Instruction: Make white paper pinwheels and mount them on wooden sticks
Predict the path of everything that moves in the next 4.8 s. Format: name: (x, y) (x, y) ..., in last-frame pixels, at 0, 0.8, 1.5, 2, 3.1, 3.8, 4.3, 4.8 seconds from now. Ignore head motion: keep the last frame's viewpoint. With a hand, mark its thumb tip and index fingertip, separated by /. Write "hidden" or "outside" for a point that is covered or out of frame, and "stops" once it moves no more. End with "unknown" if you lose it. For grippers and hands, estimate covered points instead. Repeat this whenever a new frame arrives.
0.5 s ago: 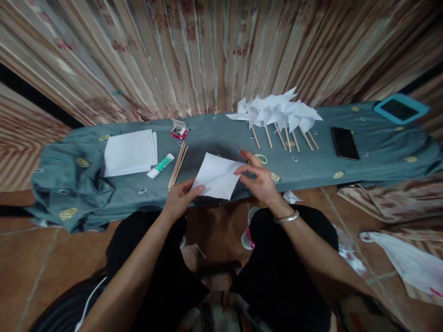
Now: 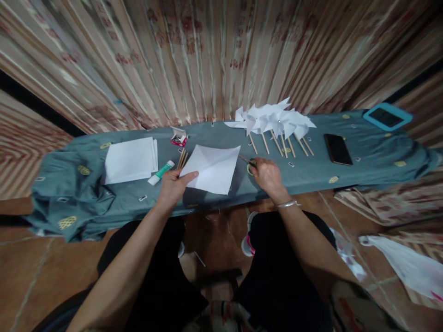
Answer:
creased white paper square: (212, 169) (181, 142) (193, 147) (195, 147) (196, 150) (200, 153) (204, 156) (206, 158)
green-handled scissors: (251, 165) (229, 176) (221, 184) stops
left hand: (198, 170)/(194, 171) (170, 152)/(168, 154) (183, 159)/(180, 159) (184, 159)/(181, 160) (185, 161)/(183, 164) (189, 163)/(187, 165) (193, 166)/(191, 167) (194, 166)/(193, 167)
right hand: (252, 167)/(252, 163) (230, 179)/(227, 176) (222, 192)/(213, 186) (221, 194)/(213, 187) (219, 199)/(215, 189) (218, 198)/(215, 188) (217, 193)/(218, 190) (217, 193)/(219, 191)

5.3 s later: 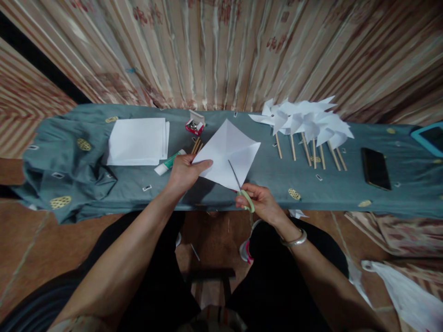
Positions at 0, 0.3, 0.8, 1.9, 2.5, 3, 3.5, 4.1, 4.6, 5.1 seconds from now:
creased white paper square: (227, 154) (215, 141) (231, 185) (227, 157) (209, 135) (214, 139) (214, 139) stops
green-handled scissors: (242, 190) (250, 192) (266, 172) (256, 166) (234, 196) (232, 194) stops
left hand: (213, 163)/(209, 163) (204, 155)/(199, 154) (219, 181)/(213, 184) (232, 168)/(225, 161) (214, 148)/(206, 144) (220, 151)/(212, 148) (221, 152)/(213, 149) (222, 153)/(214, 149) stops
right hand: (234, 201)/(234, 197) (250, 205)/(243, 198) (254, 182)/(259, 166) (241, 168)/(245, 160) (227, 208)/(224, 203) (224, 203)/(221, 200) (225, 204)/(223, 200) (223, 203)/(222, 199) stops

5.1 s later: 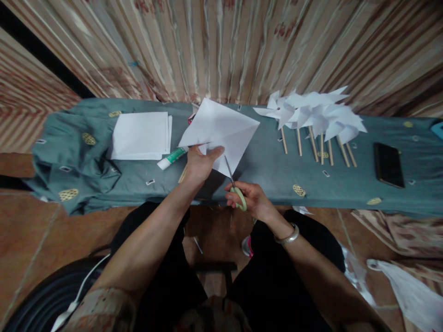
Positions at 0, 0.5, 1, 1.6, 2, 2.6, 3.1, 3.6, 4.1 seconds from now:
creased white paper square: (219, 135) (222, 137) (224, 139) (226, 144) (226, 143) (227, 144) (227, 144) (222, 140) (235, 166)
green-handled scissors: (235, 186) (236, 186) (237, 185) (238, 183) (238, 183) (239, 184) (238, 183) (241, 185) (290, 159)
left hand: (224, 147)/(218, 145) (222, 153)/(218, 147) (223, 155)/(220, 150) (226, 158)/(223, 153) (226, 158)/(223, 153) (227, 159)/(221, 152) (227, 160)/(222, 153) (222, 155)/(218, 150) (228, 180)/(228, 170)
right hand: (224, 196)/(224, 193) (226, 195)/(224, 191) (226, 194)/(225, 189) (228, 193)/(226, 190) (227, 192)/(226, 191) (227, 192)/(232, 196) (227, 192)/(229, 194) (232, 195)/(231, 192) (284, 161)/(271, 159)

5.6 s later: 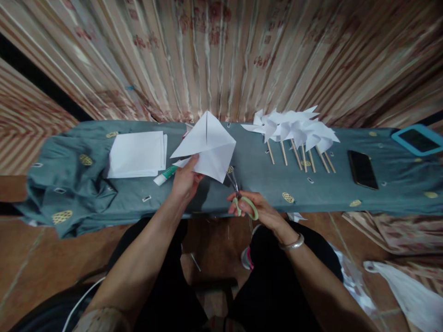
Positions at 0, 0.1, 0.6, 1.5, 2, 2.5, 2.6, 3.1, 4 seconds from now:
creased white paper square: (207, 148) (207, 146) (206, 143) (215, 151) (213, 149) (217, 153) (217, 153) (219, 156) (223, 159)
left hand: (200, 155)/(197, 153) (198, 154)/(196, 151) (197, 152)/(195, 146) (208, 158)/(206, 156) (207, 157)/(205, 156) (210, 160)/(209, 158) (210, 161)/(208, 159) (213, 162)/(209, 160) (218, 165)/(213, 159)
right hand: (236, 201)/(229, 201) (234, 206)/(228, 207) (231, 208)/(231, 210) (230, 206)/(229, 207) (227, 208)/(229, 206) stops

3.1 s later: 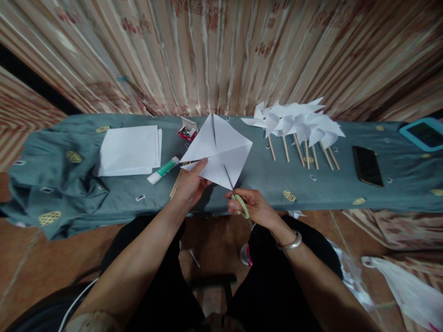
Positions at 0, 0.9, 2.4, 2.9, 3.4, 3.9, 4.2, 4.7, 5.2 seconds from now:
creased white paper square: (217, 152) (220, 156) (219, 157) (221, 172) (241, 166) (224, 166) (212, 153) (198, 139) (205, 142)
green-handled scissors: (235, 194) (237, 193) (236, 196) (281, 171) (268, 171) (252, 169) (244, 175) (229, 197) (228, 196)
left hand: (210, 159)/(206, 157) (215, 163)/(210, 156) (210, 160)/(206, 155) (211, 167)/(208, 162) (207, 156)/(223, 163) (232, 177)/(224, 165) (217, 165)/(209, 157) (206, 154)/(198, 151) (214, 156)/(205, 153)
right hand: (225, 205)/(225, 202) (225, 205)/(227, 202) (227, 207)/(228, 207) (261, 180)/(263, 171) (249, 177)/(253, 171) (234, 173)/(240, 168) (230, 178)/(232, 176) (222, 206)/(221, 207) (219, 201)/(219, 205)

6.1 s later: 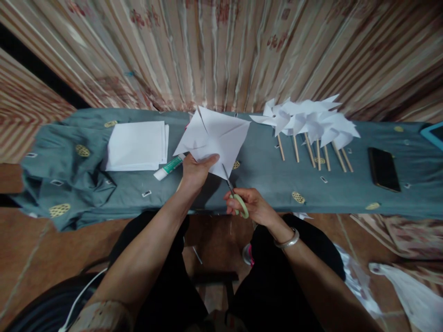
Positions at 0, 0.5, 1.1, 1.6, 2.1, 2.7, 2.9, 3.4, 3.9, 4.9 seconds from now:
creased white paper square: (212, 140) (213, 142) (217, 145) (220, 146) (222, 151) (223, 153) (224, 154) (224, 154) (223, 155) (221, 152)
green-handled scissors: (234, 195) (234, 194) (235, 192) (235, 191) (237, 190) (236, 190) (237, 190) (237, 191) (237, 190) (245, 204)
left hand: (220, 155)/(212, 151) (220, 156)/(208, 143) (223, 160)/(213, 147) (224, 161)/(214, 148) (226, 165)/(216, 152) (228, 168)/(219, 159) (228, 169)/(221, 161) (229, 170)/(221, 163) (229, 170)/(221, 161) (226, 166)/(218, 154)
right hand: (223, 204)/(226, 205) (222, 204)/(226, 205) (223, 203)/(226, 203) (223, 201)/(226, 202) (224, 200)/(227, 201) (224, 199)/(226, 201) (224, 198)/(227, 201) (224, 197)/(228, 202) (224, 198)/(227, 202) (235, 216)/(242, 211)

